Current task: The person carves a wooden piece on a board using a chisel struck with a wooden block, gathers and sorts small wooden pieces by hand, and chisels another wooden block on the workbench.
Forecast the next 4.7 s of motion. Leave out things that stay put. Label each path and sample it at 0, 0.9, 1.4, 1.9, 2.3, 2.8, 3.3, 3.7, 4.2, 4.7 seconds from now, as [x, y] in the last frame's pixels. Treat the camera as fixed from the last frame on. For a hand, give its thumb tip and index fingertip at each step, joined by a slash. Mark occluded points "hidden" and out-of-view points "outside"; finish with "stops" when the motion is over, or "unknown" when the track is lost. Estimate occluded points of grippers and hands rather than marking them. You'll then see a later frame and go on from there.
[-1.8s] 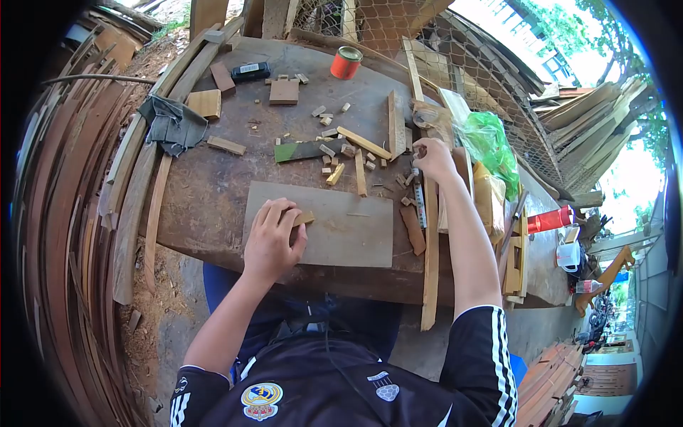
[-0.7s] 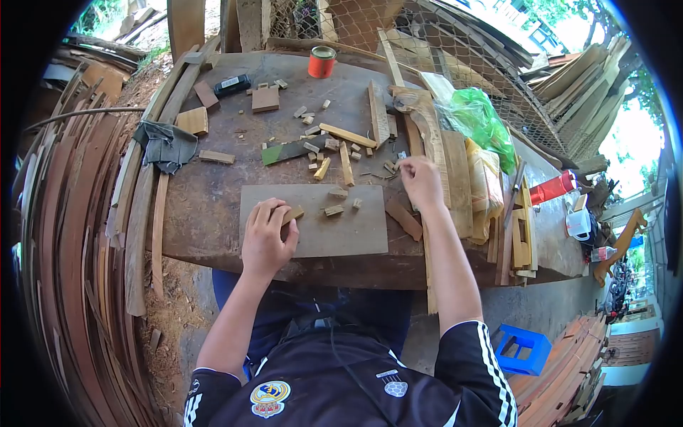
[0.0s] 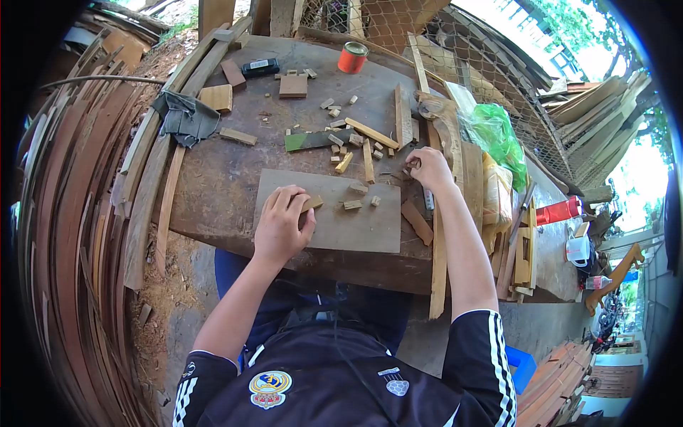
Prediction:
metal ruler: [428, 196] [419, 189] [400, 187] [376, 188] stops
bunch of small wood scraps: hidden hidden hidden [357, 208] [351, 214] [351, 211] [336, 260] [324, 248] [311, 237] [317, 242]
tan wooden stick: [368, 161] [368, 161] [368, 161] [368, 161] [362, 167] [334, 166] [334, 166] [334, 166] [334, 166] [346, 166]
left hand: [309, 213]/[305, 199] [341, 248]/[348, 233] [354, 191]/[374, 198] [344, 194]/[364, 195] [346, 204]/[358, 202] [339, 195]/[361, 196] [327, 236]/[344, 237] [312, 224]/[332, 221] [304, 218]/[317, 214] [313, 222]/[322, 222]
right hand: [414, 170]/[409, 161] [416, 167]/[414, 156] [406, 165]/[403, 154] [374, 181]/[369, 170] [371, 159]/[359, 145] [393, 168]/[389, 155] [354, 214]/[349, 177] [338, 232]/[323, 207] [321, 197]/[316, 178] [359, 164]/[354, 156]

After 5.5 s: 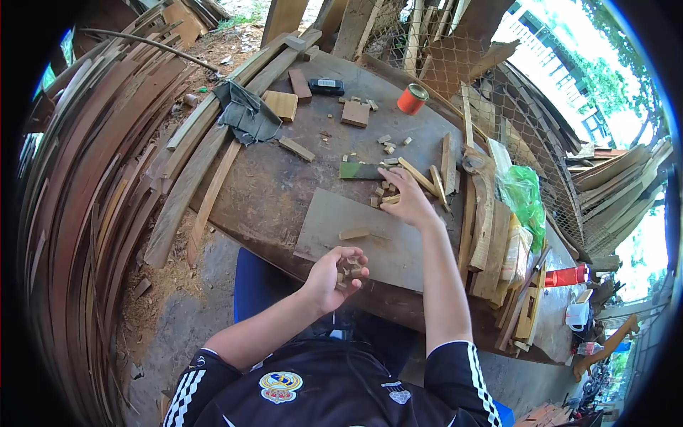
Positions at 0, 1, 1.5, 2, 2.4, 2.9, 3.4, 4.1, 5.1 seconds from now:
bunch of small wood scraps: [349, 271] [344, 266] [366, 246] [371, 235] [362, 236] [318, 237] [310, 229] [314, 230] [316, 234]
left hand: [351, 250]/[356, 252] [345, 242]/[352, 244] [359, 221]/[375, 220] [364, 213]/[378, 212] [357, 210]/[368, 211] [315, 213]/[324, 216] [305, 206]/[313, 209] [311, 208]/[315, 211] [312, 210]/[319, 215]
right hand: [387, 205]/[385, 167] [393, 199]/[386, 189] [372, 252]/[359, 238] [387, 239]/[372, 214] [383, 246]/[377, 226] [396, 170]/[400, 162] [395, 175]/[392, 164] [376, 166]/[377, 155] [387, 158]/[383, 143]

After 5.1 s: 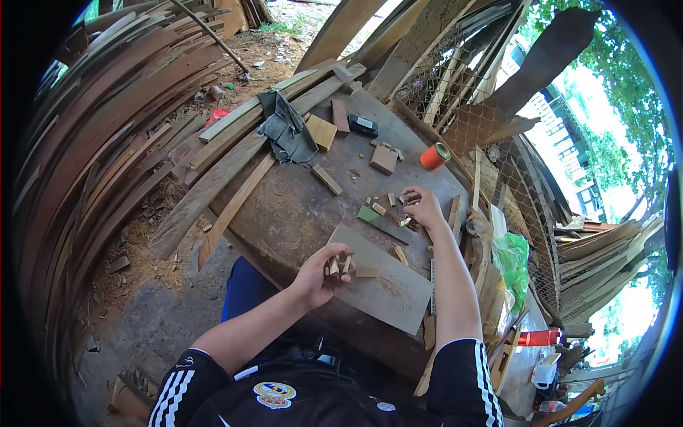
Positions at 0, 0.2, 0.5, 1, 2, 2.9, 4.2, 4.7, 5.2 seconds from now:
bunch of small wood scraps: [338, 267] [340, 268] [342, 269] [344, 269] [408, 279] [424, 271] [430, 271] hidden hidden
left hand: [340, 244]/[344, 250] [342, 245]/[346, 250] [342, 247]/[347, 251] [349, 250]/[351, 255] [409, 261]/[407, 263] [416, 252]/[429, 259] [459, 288]/[463, 254] unknown
right hand: [405, 209]/[404, 193] [406, 206]/[407, 190] [392, 198]/[392, 184] [422, 218]/[427, 210] [436, 280]/[430, 275] [432, 263]/[434, 258] [444, 261]/[442, 248] unknown

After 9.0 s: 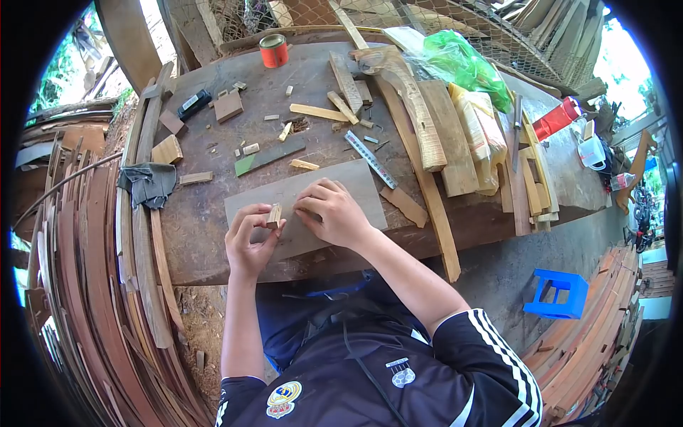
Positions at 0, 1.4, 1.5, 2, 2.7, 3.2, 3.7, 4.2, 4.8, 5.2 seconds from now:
wooden-handled chisel: [516, 128] [523, 130] [523, 129] [526, 144] [452, 159] [320, 166] [300, 169] [298, 169] [306, 169] [282, 166]
left hand: [280, 223]/[264, 226] [301, 234]/[282, 218] [300, 233]/[282, 218] [299, 235]/[284, 220] [292, 236]/[281, 211] [294, 242]/[276, 209] [292, 241]/[273, 211] [292, 242]/[273, 212] [292, 241]/[275, 211] [274, 244]/[248, 186]
right hand: [302, 216]/[300, 209] [509, 159]/[517, 160] [508, 160]/[516, 159] [520, 168]/[513, 162] [398, 169]/[400, 204] [260, 177]/[295, 211] [247, 180]/[281, 213] [247, 180]/[279, 213] [256, 181]/[279, 211] [248, 188]/[262, 212]

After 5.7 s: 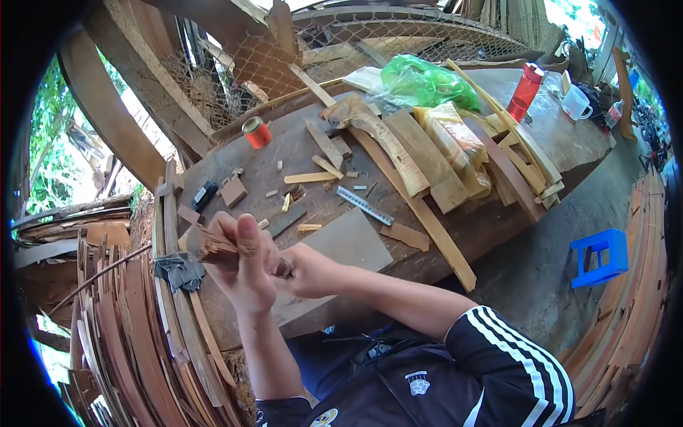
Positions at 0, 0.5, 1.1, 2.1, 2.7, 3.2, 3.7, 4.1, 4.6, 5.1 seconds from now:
wooden-handled chisel: [245, 257] [253, 256] [275, 293] [254, 244] [253, 235] [253, 233] [258, 235] [255, 236] [268, 232] [220, 272]
large wooden mallet block: [427, 160] [427, 160] [418, 147] [408, 97] [234, 231] [252, 214] [297, 176] [301, 181] [302, 217] [302, 232]
left hand: [243, 215]/[240, 243] [268, 221]/[260, 248] [301, 271]/[288, 275] [267, 213]/[265, 243] [268, 216]/[264, 239] [271, 212]/[270, 232] [272, 215]/[270, 239] [264, 216]/[267, 241] [286, 219]/[286, 235] [200, 237]/[198, 258]
right hand: [276, 285]/[274, 275] [388, 183]/[392, 161] [428, 168]/[438, 146] [394, 10]/outside [225, 248]/[190, 88] [266, 250]/[221, 123] [249, 170]/[216, 35] [259, 163]/[223, 31] unknown

